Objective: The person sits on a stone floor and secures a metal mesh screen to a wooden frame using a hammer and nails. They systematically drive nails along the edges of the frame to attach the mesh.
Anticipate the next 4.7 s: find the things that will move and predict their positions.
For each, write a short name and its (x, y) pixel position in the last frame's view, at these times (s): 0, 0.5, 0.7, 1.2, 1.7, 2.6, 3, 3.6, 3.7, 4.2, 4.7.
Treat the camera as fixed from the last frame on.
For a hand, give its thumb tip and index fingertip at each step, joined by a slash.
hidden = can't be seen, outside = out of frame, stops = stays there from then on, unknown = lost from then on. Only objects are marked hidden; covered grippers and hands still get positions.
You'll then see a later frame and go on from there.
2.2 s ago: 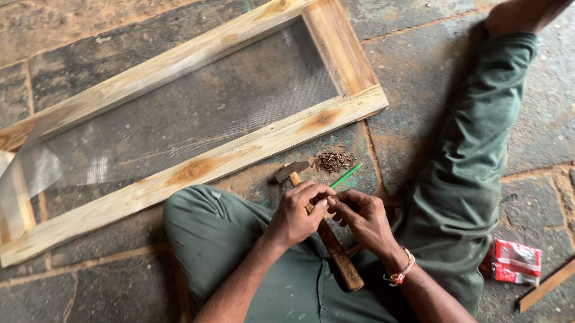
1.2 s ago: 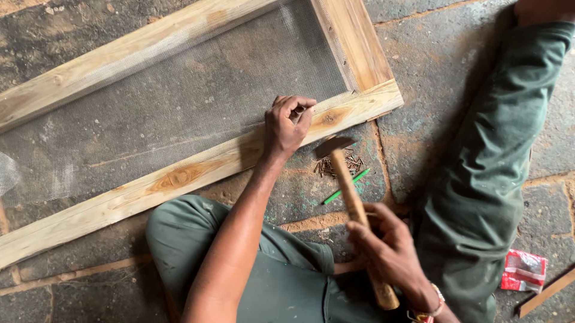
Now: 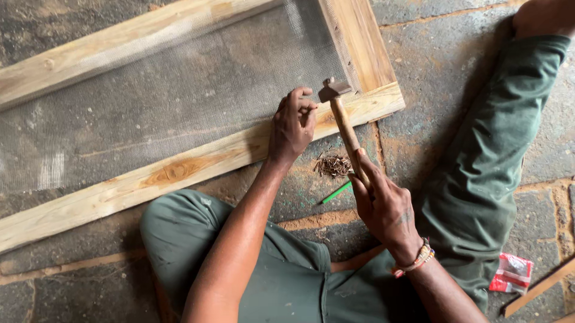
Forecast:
wooden frame with mesh screen: (164, 107) (164, 107) (164, 107) (164, 107) (164, 107) (164, 107) (164, 107) (185, 110) (188, 104) (226, 80) (225, 80)
wooden-handled hammer: (358, 157) (356, 151) (351, 153) (348, 162) (348, 164) (400, 211) stops
left hand: (312, 109)/(307, 89) (298, 107)/(293, 82) (298, 108)/(291, 82) (297, 106)/(290, 83) (298, 108)/(295, 86) (147, 108)/(125, 99) (27, 235)/outside (90, 224)/(59, 192) (95, 222)/(65, 191) (147, 202)/(136, 190) (305, 160)/(305, 158)
right hand: (352, 179)/(360, 152) (349, 178)/(359, 154) (352, 176)/(359, 150) (353, 180)/(352, 150) (352, 177)/(355, 150) (397, 200)/(412, 184) (397, 122)/(423, 106) (383, 115)/(402, 115) (388, 111)/(409, 112) (432, 110)/(453, 100) (395, 120)/(411, 105)

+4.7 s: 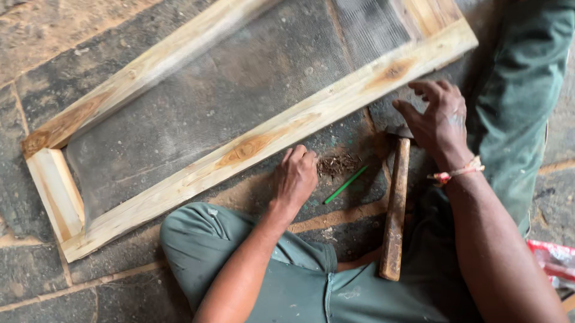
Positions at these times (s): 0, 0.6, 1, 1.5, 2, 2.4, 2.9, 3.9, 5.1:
wooden-handled hammer: (396, 204) (396, 204) (396, 204) (396, 204) (396, 204) (396, 204) (396, 204) (338, 152) (333, 153)
small nail: hidden (318, 157) (285, 129) (290, 112) (292, 110) (293, 110) (298, 107) (296, 105) hidden
left hand: (311, 159)/(312, 157) (314, 157)/(315, 155) (282, 134)/(284, 126) (288, 115)/(289, 111) (289, 114)/(291, 110) (291, 113)/(293, 108) (293, 112)/(295, 109) (296, 107)/(288, 101) (284, 113)/(268, 91)
right hand: (395, 105)/(411, 87) (386, 106)/(402, 82) (304, 153)/(306, 103) (303, 157)/(305, 107) (303, 157)/(303, 107) (303, 157)/(304, 106) (375, 199)/(407, 153) (344, 174)/(341, 146) (345, 170)/(341, 146)

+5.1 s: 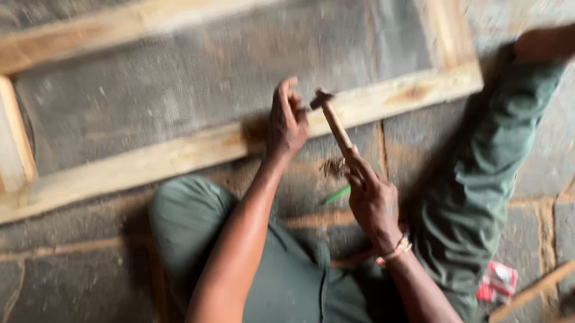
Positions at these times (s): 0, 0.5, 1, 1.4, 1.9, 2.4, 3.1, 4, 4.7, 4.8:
wooden-handled hammer: (349, 154) (356, 148) (355, 145) (353, 148) (349, 158) (400, 158) (391, 158) (335, 167) (327, 169) (325, 167)
small nail: hidden hidden hidden hidden hidden hidden (315, 168) (251, 117) (261, 109) (264, 111)
left hand: (298, 106)/(291, 79) (294, 104)/(282, 80) (292, 98)/(277, 80) (292, 101)/(279, 82) (294, 101)/(281, 84) (308, 157)/(321, 157) (310, 168)/(310, 168) (249, 121)/(242, 125) (258, 110)/(257, 108) (263, 112)/(261, 110)
right hand: (353, 173)/(358, 149) (353, 173)/(361, 149) (350, 170)/(360, 145) (356, 173)/(355, 143) (354, 176)/(351, 151) (390, 170)/(409, 147) (382, 171)/(399, 147) (341, 189)/(337, 163) (333, 192)/(328, 165) (332, 191)/(328, 164)

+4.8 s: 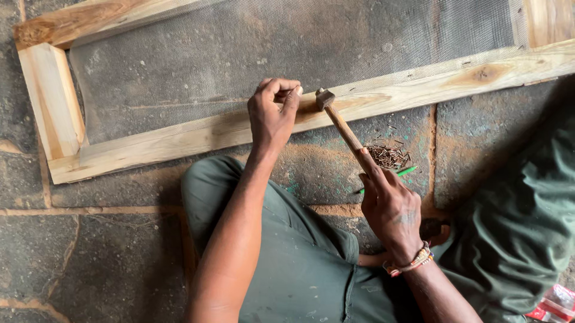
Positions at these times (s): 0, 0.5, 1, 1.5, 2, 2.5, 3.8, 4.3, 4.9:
wooden-handled hammer: (362, 154) (379, 152) (378, 153) (377, 152) (360, 146) (354, 143) (352, 140) (347, 139) (340, 145)
left hand: (299, 89)/(297, 87) (305, 98)/(306, 97) (303, 97)/(303, 93) (302, 101)/(305, 95) (301, 96)/(298, 81) (298, 98)/(289, 80) (272, 87)/(253, 73) (259, 84)/(239, 75) (258, 82)/(240, 74)
right hand: (367, 181)/(366, 152) (382, 178)/(390, 153) (381, 179)/(388, 153) (379, 178)/(389, 152) (361, 169)/(369, 144) (357, 165)/(359, 141) (353, 168)/(363, 143) (349, 168)/(355, 144) (355, 168)/(350, 139)

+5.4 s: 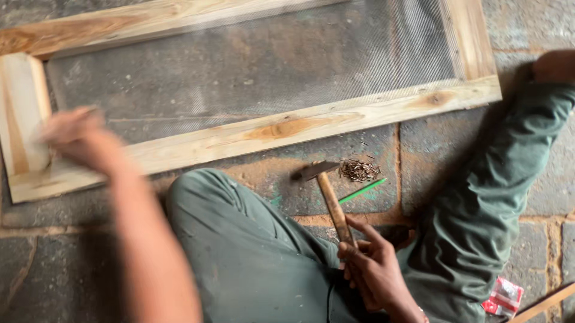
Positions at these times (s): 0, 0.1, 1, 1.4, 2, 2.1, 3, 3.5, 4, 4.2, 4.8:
wooden frame with mesh screen: (256, 72) (256, 72) (276, 68) (291, 64) stops
small nail: hidden hidden hidden (334, 163) (289, 122) (283, 111) (285, 118) stops
left hand: (64, 118)/(59, 115) (14, 133)/(16, 144) (61, 172)/(34, 181) (262, 167)/(263, 153) (287, 130)/(290, 124) (282, 117)/(282, 112) (284, 120)/(282, 120) (280, 116)/(280, 114) (280, 113)/(279, 113) (279, 115)/(278, 117) (279, 117)/(280, 118)
right hand: (342, 244)/(345, 220) (338, 248)/(340, 220) (338, 172)/(336, 166) (337, 168)/(335, 165) (323, 195)/(324, 185) (324, 197)/(323, 185) (317, 203)/(318, 187) (316, 203)/(318, 187) (316, 207)/(318, 188) stops

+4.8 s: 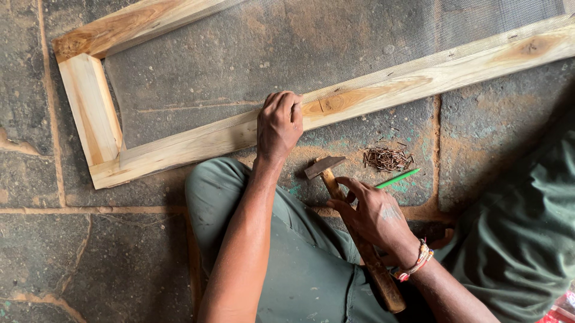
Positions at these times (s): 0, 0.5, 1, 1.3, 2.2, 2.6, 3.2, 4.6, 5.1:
wooden-handled hammer: (357, 233) (357, 233) (365, 232) (356, 166) (343, 138) (341, 131) (342, 130) (366, 187) (375, 175)
left hand: (297, 101)/(297, 102) (294, 100)/(294, 100) (297, 97)/(296, 96) (295, 101)/(289, 85) (290, 101)/(272, 77) (281, 103)/(256, 80) (278, 99)/(252, 80) (134, 112)/(104, 122) unknown
right hand: (333, 204)/(339, 180) (332, 204)/(339, 180) (342, 214)/(348, 206) (348, 171)/(355, 134) (341, 145)/(339, 118) (343, 143)/(341, 117) (345, 140)/(350, 117) (366, 186)/(372, 160) (363, 169)/(364, 149)

